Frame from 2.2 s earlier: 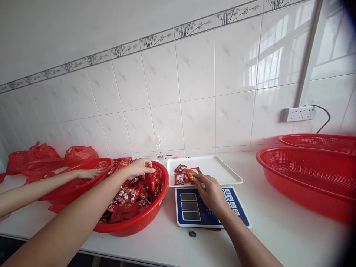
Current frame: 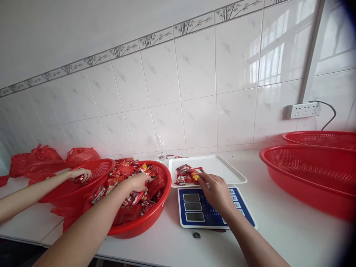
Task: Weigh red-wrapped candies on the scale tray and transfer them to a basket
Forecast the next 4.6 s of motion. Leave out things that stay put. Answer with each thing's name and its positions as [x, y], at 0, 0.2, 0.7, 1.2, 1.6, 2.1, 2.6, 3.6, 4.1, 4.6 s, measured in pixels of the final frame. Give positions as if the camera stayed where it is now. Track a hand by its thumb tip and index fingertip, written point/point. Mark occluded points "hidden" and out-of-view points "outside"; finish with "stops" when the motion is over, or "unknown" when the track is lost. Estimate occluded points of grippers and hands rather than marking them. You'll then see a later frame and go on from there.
handful of red-wrapped candies: [194, 175] [194, 175] [188, 172] [188, 171] [192, 157] [290, 151] [327, 185] [327, 185] hidden hidden
left hand: [146, 191]/[150, 186] [146, 186]/[148, 186] [150, 178]/[150, 177] [150, 176]/[151, 175] [150, 177]/[151, 175] [151, 177]/[152, 175] [150, 178]/[151, 176] [151, 179]/[152, 177] [151, 187]/[153, 182] [154, 199]/[157, 185]
right hand: [201, 178]/[197, 176] [200, 178]/[196, 175] [174, 178]/[176, 167] [180, 166]/[184, 170] [189, 151]/[192, 161] [280, 142]/[284, 152] [221, 156]/[224, 150] [180, 173]/[184, 168] unknown

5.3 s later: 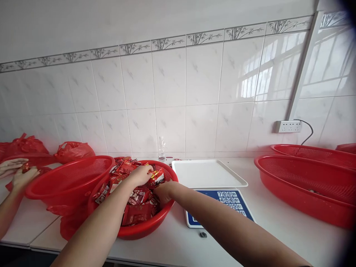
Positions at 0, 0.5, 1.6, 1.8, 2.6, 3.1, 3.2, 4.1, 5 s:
large red and yellow snack packet: [157, 175] [157, 174] [170, 167] [185, 165] [187, 171] stops
left hand: [151, 174]/[154, 174] [153, 176]/[155, 173] [161, 169]/[161, 164] [162, 183]/[162, 178] [155, 184]/[160, 176] [163, 211]/[169, 197] [167, 208]/[169, 196] [168, 205]/[171, 199] [195, 178]/[194, 168]
right hand: [161, 208]/[158, 204] [162, 199]/[155, 196] [178, 163]/[174, 163] [192, 160]/[189, 161] [202, 173]/[197, 167] [205, 184]/[199, 181] [207, 184]/[200, 180] [215, 178]/[209, 176] [213, 177]/[207, 174]

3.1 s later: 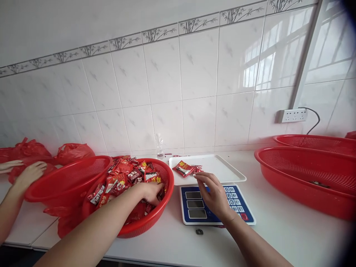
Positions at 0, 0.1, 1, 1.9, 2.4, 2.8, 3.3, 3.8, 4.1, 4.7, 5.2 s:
small orange-red candy: hidden hidden hidden hidden hidden hidden hidden hidden [155, 179] [177, 166] [186, 177]
left hand: [159, 209]/[166, 194] [162, 206]/[166, 194] [164, 203]/[167, 197] [191, 175]/[190, 165] [159, 202]/[160, 201] unknown
right hand: [200, 181]/[193, 178] [201, 181]/[195, 177] [210, 174]/[204, 173] [209, 173]/[203, 170] [206, 175]/[200, 173] stops

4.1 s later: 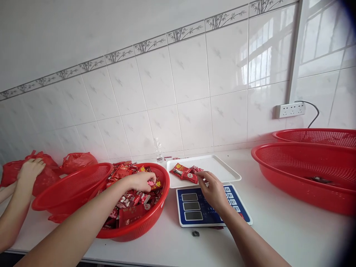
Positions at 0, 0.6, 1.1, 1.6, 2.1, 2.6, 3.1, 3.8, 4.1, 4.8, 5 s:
large red and yellow snack packet: [180, 171] [180, 171] [180, 171] [180, 171] [180, 171] [180, 171] [181, 168] [183, 165] [184, 167] [184, 169] [188, 166]
small orange-red candy: [151, 183] [171, 170] [180, 180] stops
small red candy with white emblem: hidden hidden hidden hidden hidden [160, 171] [187, 174] [193, 178] [193, 178] [193, 178] hidden
left hand: [148, 191]/[154, 186] [180, 168]/[179, 164] [172, 173]/[170, 171] [153, 214]/[157, 214] [156, 204]/[156, 201] [158, 176]/[158, 172] [192, 179]/[189, 170] [189, 168]/[187, 161] [187, 174]/[186, 171] [188, 167]/[185, 163] [203, 177]/[193, 164]
right hand: [198, 176]/[194, 175] [198, 177]/[194, 176] [199, 176]/[194, 175] [198, 178]/[193, 176] [199, 177]/[194, 176] [198, 177]/[194, 176] [202, 174]/[198, 172] [206, 172]/[200, 170] [198, 176]/[197, 168] [201, 172]/[198, 170] [202, 171]/[199, 169]

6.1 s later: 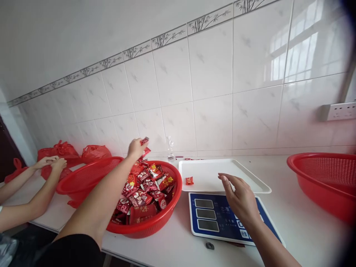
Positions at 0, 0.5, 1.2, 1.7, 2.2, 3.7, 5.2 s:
small orange-red candy: [190, 180] [190, 180] [191, 179] [121, 151] hidden hidden hidden
handful of mixed red snack packets: [144, 146] [115, 160] hidden hidden hidden hidden hidden
left hand: [148, 141]/[144, 145] [121, 161]/[116, 159] [189, 185]/[194, 186] [122, 153]/[125, 149] [163, 214]/[170, 203] [188, 171]/[189, 168] [165, 164]/[163, 164]
right hand: [221, 177]/[216, 176] [218, 178]/[213, 178] [218, 178]/[214, 178] [217, 178]/[213, 179] [218, 179]/[213, 180] [221, 177]/[214, 177] [213, 182]/[207, 183]

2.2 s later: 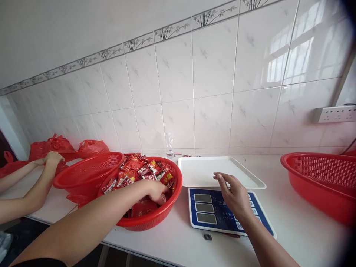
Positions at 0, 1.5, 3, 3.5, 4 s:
long red, yellow and white snack packet: hidden hidden [168, 161] [204, 173] [198, 173]
left hand: [163, 208]/[170, 198] [189, 167]/[190, 165] [166, 160]/[164, 160] [203, 179]/[206, 176] [166, 180]/[165, 181]

